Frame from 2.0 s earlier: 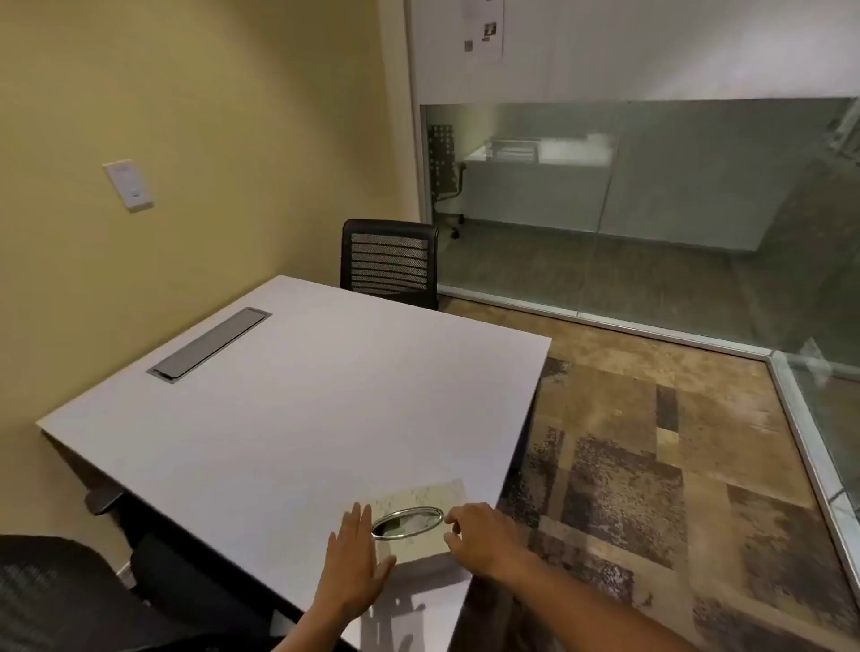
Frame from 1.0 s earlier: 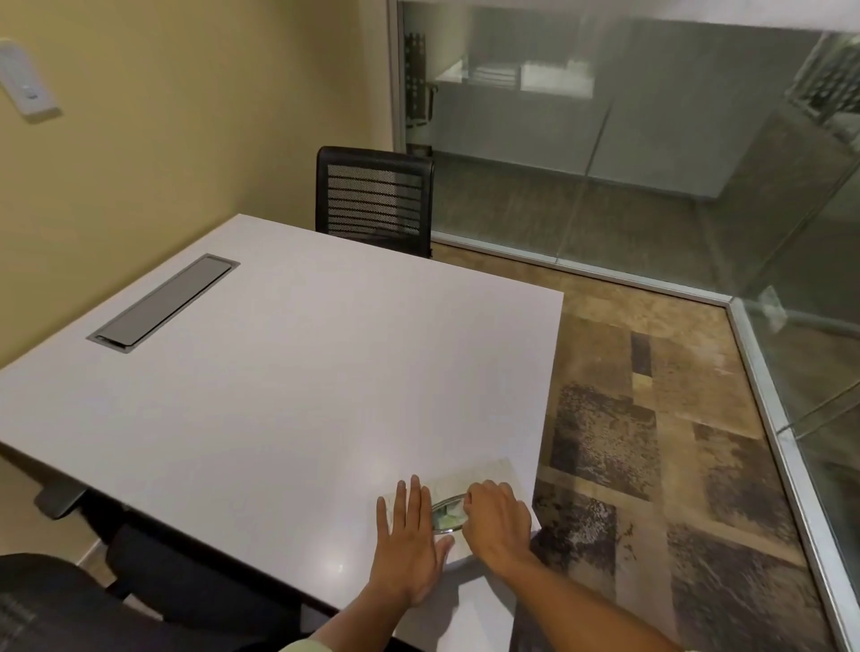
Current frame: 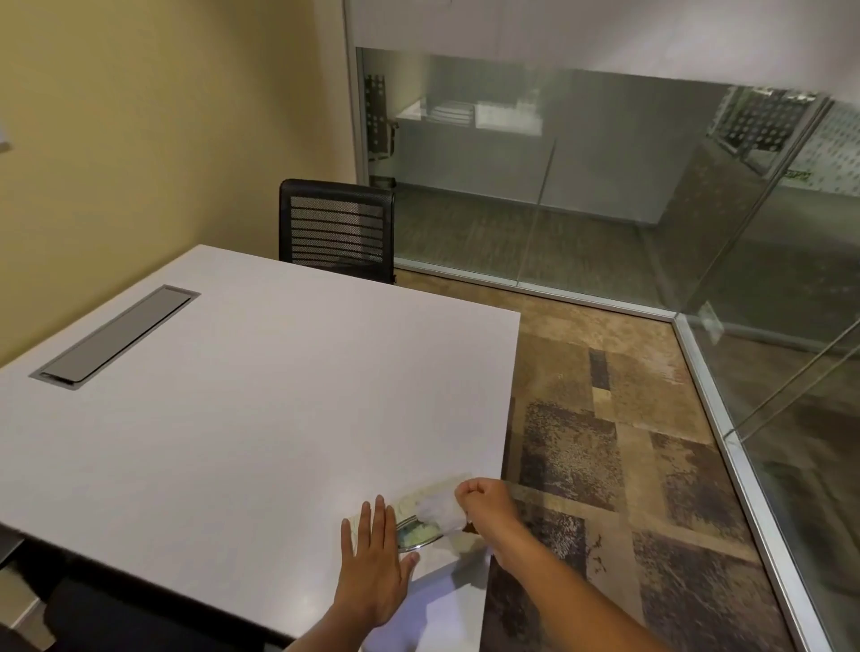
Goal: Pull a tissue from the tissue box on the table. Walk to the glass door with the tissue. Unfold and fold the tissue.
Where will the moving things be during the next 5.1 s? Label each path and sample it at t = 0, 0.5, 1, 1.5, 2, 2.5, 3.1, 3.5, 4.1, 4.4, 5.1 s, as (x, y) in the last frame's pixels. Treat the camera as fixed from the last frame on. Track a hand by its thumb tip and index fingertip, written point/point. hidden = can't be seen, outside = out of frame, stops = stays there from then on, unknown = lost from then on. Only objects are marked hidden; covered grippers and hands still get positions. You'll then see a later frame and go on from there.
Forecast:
white tissue: (441, 509) (472, 507) (485, 510) (525, 510) (634, 538) (775, 571) outside outside outside outside outside
left hand: (405, 533)/(375, 524) (413, 540)/(389, 505) (469, 488)/(477, 505) (521, 499)/(531, 509) (633, 527)/(641, 533) (768, 537)/(768, 545) outside outside outside outside outside
right hand: (464, 500)/(450, 501) (489, 493)/(482, 496) (502, 493)/(495, 496) (553, 494)/(553, 492) (647, 553)/(643, 547) (843, 592)/(828, 588) outside outside outside outside outside

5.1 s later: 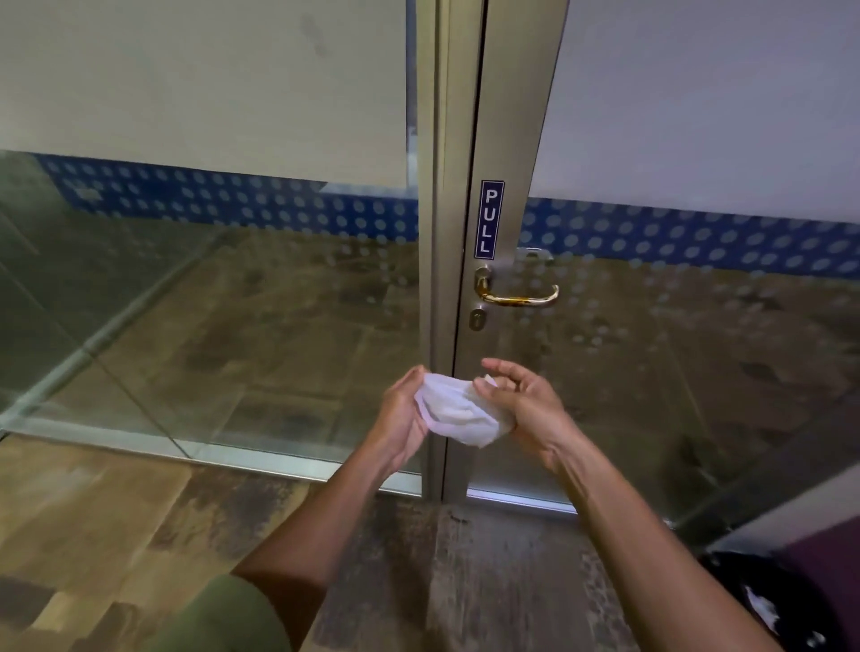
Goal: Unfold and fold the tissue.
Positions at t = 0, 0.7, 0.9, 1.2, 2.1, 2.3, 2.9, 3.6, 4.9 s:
white tissue: (461, 410) (515, 377) (539, 366) (564, 378) (524, 354) (522, 348) (495, 349) (486, 363) (489, 340)
left hand: (422, 367)/(443, 376) (485, 402)/(480, 406) (481, 392)/(479, 396) (509, 385)/(515, 402) (482, 334)/(479, 330) (489, 335)/(492, 318) (501, 325)/(503, 329) (485, 317)/(483, 323) (504, 349)/(491, 350)
right hand: (471, 386)/(479, 368) (543, 339)/(541, 328) (585, 328)/(584, 317) (562, 338)/(561, 325) (568, 333)/(580, 296) (566, 330)/(572, 307) (534, 324)/(533, 311) (485, 343)/(484, 351) (496, 334)/(481, 334)

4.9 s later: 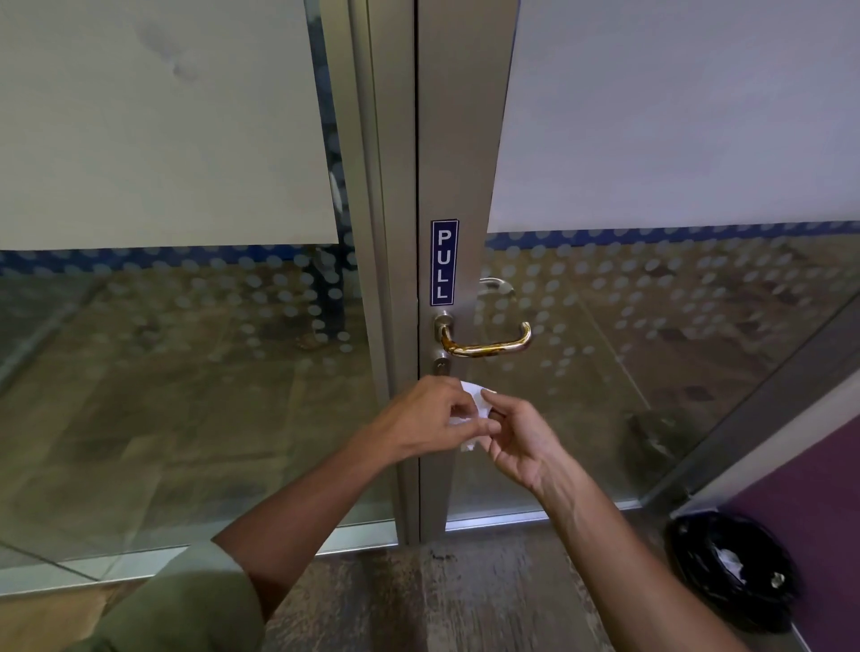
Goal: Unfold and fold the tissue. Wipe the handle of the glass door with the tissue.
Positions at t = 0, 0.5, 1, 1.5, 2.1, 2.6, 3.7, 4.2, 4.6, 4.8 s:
white tissue: (472, 407) (501, 333) (460, 330) (457, 325) (454, 336) (453, 340) (518, 339) (534, 341) (533, 394) (480, 395)
left hand: (494, 421)/(474, 418) (426, 306)/(409, 251) (432, 297)/(415, 241) (431, 293)/(411, 242) (428, 286)/(417, 236) stops
right hand: (477, 397)/(459, 399) (526, 319)/(511, 311) (445, 348)/(455, 324) (449, 346)/(443, 324) (455, 351)/(450, 317) (471, 359)/(451, 331) (551, 332)/(507, 326) (536, 341)/(524, 326) (528, 396)/(523, 377) (479, 396)/(474, 386)

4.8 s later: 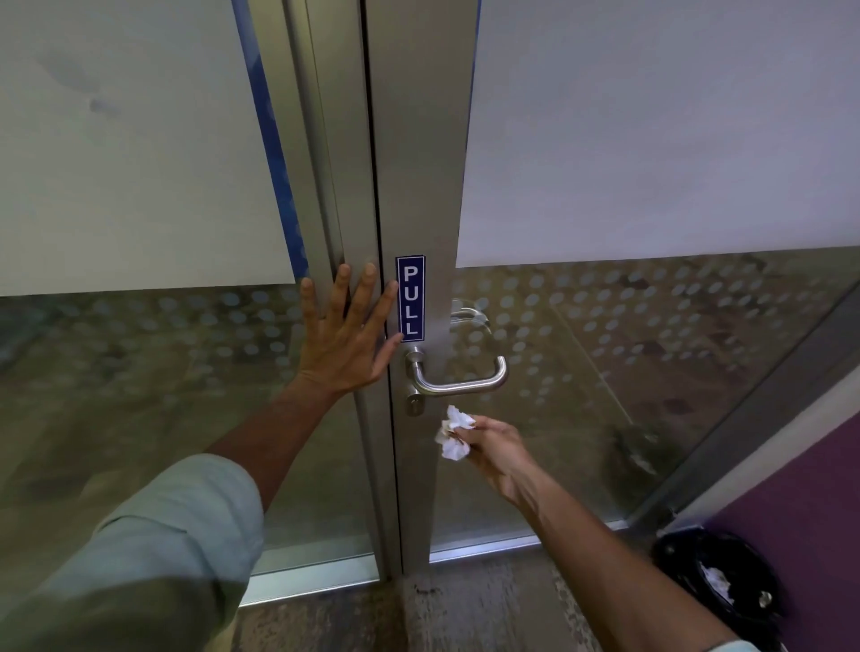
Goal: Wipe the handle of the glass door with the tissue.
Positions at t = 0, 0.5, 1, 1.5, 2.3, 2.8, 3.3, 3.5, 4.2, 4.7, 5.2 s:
white tissue: (456, 433) (415, 386) (422, 388) (467, 393) (537, 354) (535, 355) (512, 351) (501, 360) (495, 422) (454, 437) (483, 468)
right hand: (454, 435)/(449, 423) (404, 401)/(410, 380) (419, 408)/(419, 384) (473, 414)/(463, 392) (533, 370)/(536, 348) (534, 354)/(537, 340) (513, 355)/(507, 339) (511, 377)/(499, 353) (497, 431)/(498, 410) (452, 458)/(450, 428) (488, 473)/(472, 458)

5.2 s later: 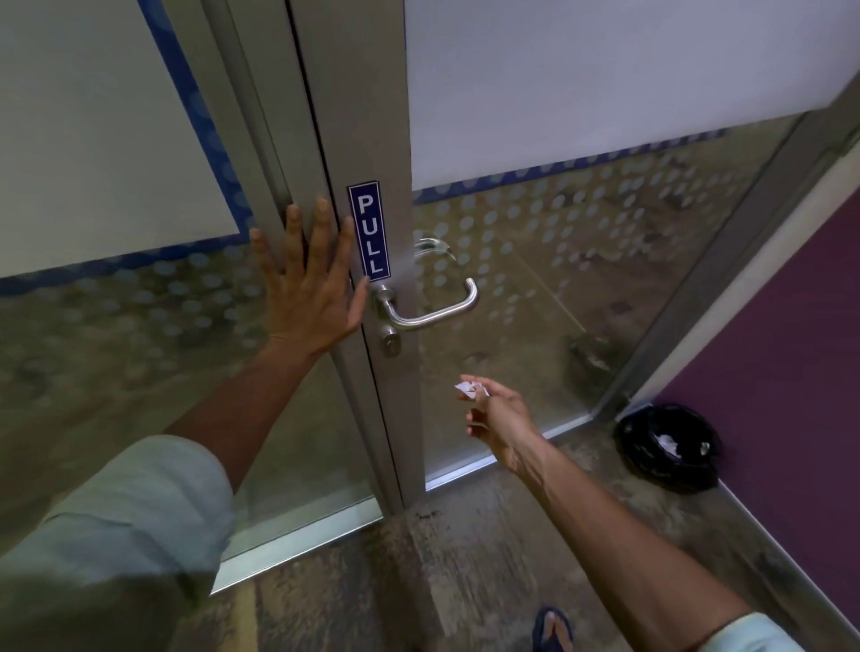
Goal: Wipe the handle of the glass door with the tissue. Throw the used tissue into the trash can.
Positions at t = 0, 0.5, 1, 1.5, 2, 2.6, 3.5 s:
white tissue: (470, 390) (482, 400) (569, 395) (706, 419) (801, 448) (789, 401) (755, 360)
left hand: (366, 269)/(339, 207) (389, 273)/(343, 213) (514, 418)/(528, 373) (609, 401)/(583, 363) (687, 428)/(670, 412) (728, 397)/(716, 363) (719, 367)/(709, 341)
right hand: (476, 392)/(459, 382) (485, 414)/(482, 396) (563, 407)/(565, 393) (708, 420)/(710, 419) (804, 449)/(803, 450) (784, 399)/(787, 407) (795, 359)/(792, 372)

